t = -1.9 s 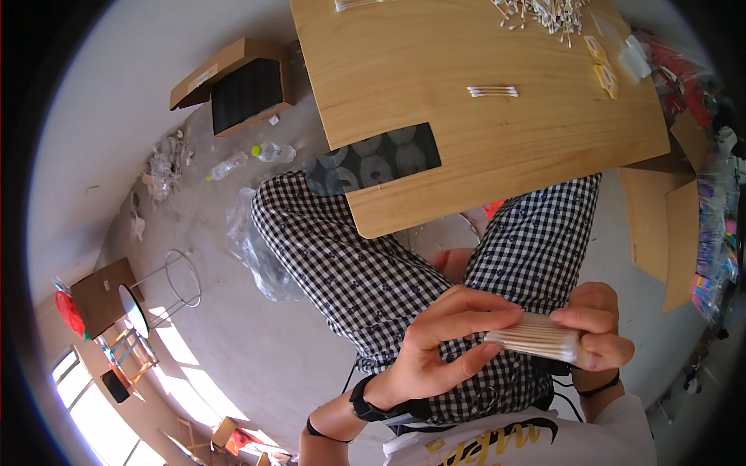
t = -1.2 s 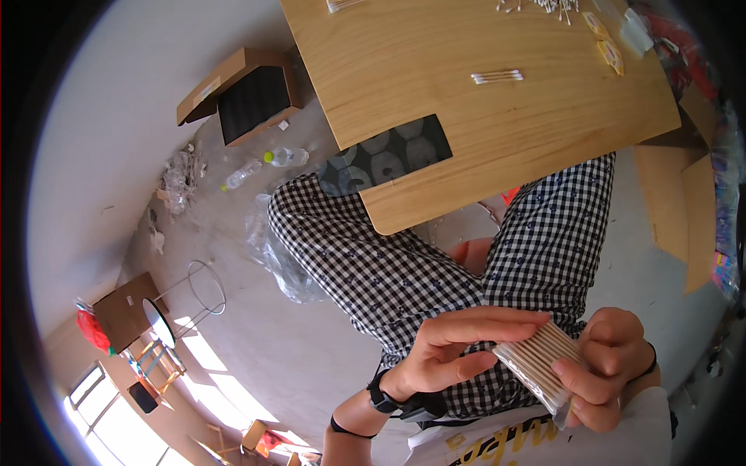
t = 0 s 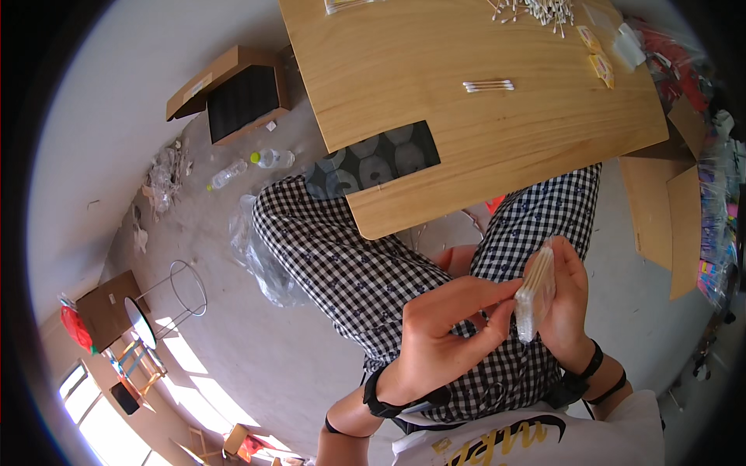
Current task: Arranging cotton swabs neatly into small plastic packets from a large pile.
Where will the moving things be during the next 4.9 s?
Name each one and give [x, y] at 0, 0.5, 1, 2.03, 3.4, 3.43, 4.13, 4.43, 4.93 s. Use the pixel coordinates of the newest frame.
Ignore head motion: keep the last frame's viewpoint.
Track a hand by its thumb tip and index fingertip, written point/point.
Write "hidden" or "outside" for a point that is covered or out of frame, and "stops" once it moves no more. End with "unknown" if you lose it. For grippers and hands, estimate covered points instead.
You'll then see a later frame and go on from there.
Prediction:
clear packet of cotton swabs: [534, 294] [493, 176] [468, 181] [476, 183] [478, 188] [478, 189] [482, 187] [501, 258] [514, 333]
left hand: [504, 310]/[512, 283] [480, 201]/[494, 151] [453, 191]/[455, 170] [473, 193]/[477, 171] [466, 193]/[465, 172] [467, 194]/[465, 172] [470, 197]/[470, 182] [511, 285]/[484, 218] [489, 322]/[487, 284]
right hand: [558, 246]/[541, 255] [497, 179]/[519, 166] [485, 187]/[484, 179] [492, 182]/[491, 173] [498, 188]/[491, 176] [497, 190]/[491, 177] [496, 189]/[494, 185] [542, 215]/[530, 209] [496, 272]/[469, 281]

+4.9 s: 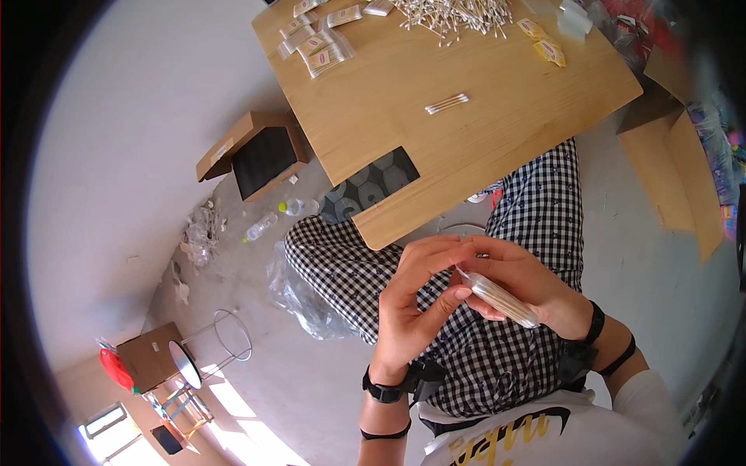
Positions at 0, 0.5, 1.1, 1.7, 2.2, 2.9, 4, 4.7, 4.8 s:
clear packet of cotton swabs: [500, 299] [478, 306] [485, 312] [485, 305] [477, 308] [471, 307] [466, 303] [470, 338] [470, 338]
left hand: [472, 291]/[459, 257] [434, 315]/[429, 319] [438, 318]/[438, 312] [444, 318]/[435, 312] [438, 322]/[423, 317] [434, 318]/[423, 319] [424, 304]/[418, 303] [453, 367]/[434, 372] [453, 368]/[435, 372]
right hand: [471, 249]/[452, 262] [489, 351]/[471, 301] [488, 340]/[475, 304] [496, 318]/[515, 282] [498, 315]/[521, 276] [493, 312]/[516, 288] [502, 295]/[512, 281] [501, 330]/[512, 313] [501, 330]/[512, 313]

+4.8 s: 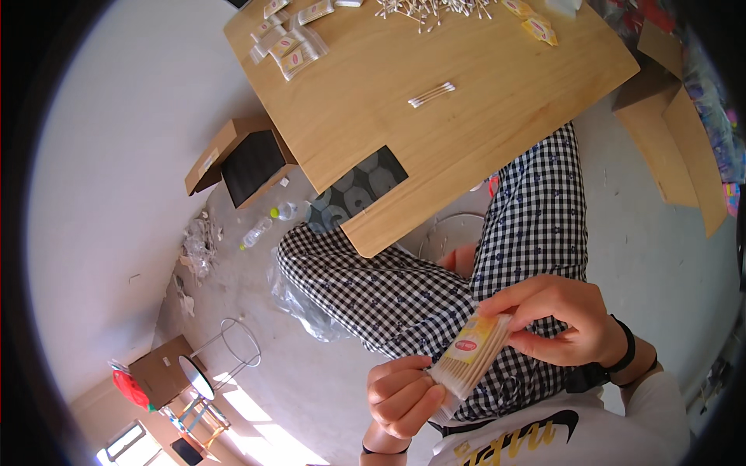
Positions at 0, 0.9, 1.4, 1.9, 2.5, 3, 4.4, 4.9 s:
clear packet of cotton swabs: [470, 353] [459, 316] [492, 288] [487, 257] [500, 287] [531, 292] [516, 317] [517, 306]
left hand: [454, 381]/[435, 389] [434, 309]/[425, 296] [461, 312]/[464, 296] [485, 318]/[449, 258] [499, 309]/[478, 292] [516, 342]/[488, 287] [495, 345]/[487, 320] [497, 334]/[485, 299]
right hand: [502, 343]/[513, 329] [476, 352]/[478, 314] [472, 317]/[471, 264] [521, 261]/[511, 259] [552, 271]/[533, 244] [512, 241]/[513, 264] [495, 264]/[488, 286] [506, 247]/[505, 268]

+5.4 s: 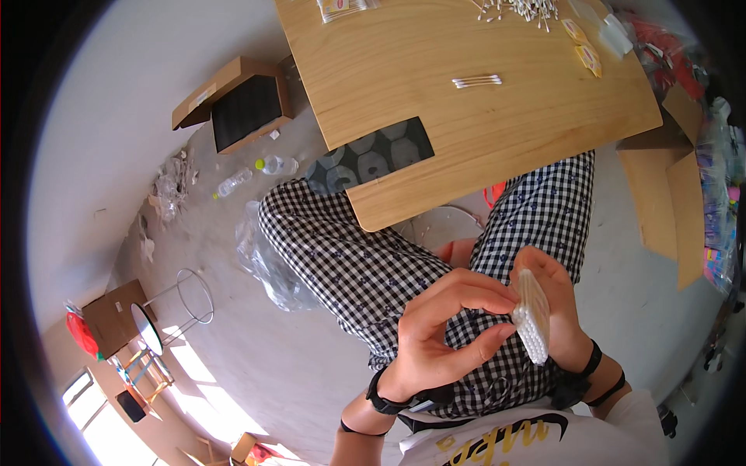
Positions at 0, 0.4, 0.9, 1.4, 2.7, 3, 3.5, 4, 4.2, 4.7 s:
clear packet of cotton swabs: [532, 316] [528, 317] [533, 316] [536, 315] [525, 288] [526, 294] [493, 224] [470, 158] [472, 160] [462, 160]
left hand: [510, 335]/[507, 306] [497, 327]/[501, 306] [500, 334]/[508, 310] [505, 343]/[518, 302] [520, 304]/[524, 260] [521, 315]/[529, 263] [486, 244]/[475, 211] [459, 168]/[462, 151] [456, 168]/[462, 157] [469, 157]/[469, 146]
right hand: [527, 257]/[520, 277] [541, 253]/[531, 274] [530, 259]/[523, 278] [524, 261]/[516, 280] [545, 317]/[556, 282] [548, 339]/[566, 289] [537, 242]/[532, 210] [483, 156]/[485, 152] [488, 160]/[492, 158] [482, 150]/[484, 143]

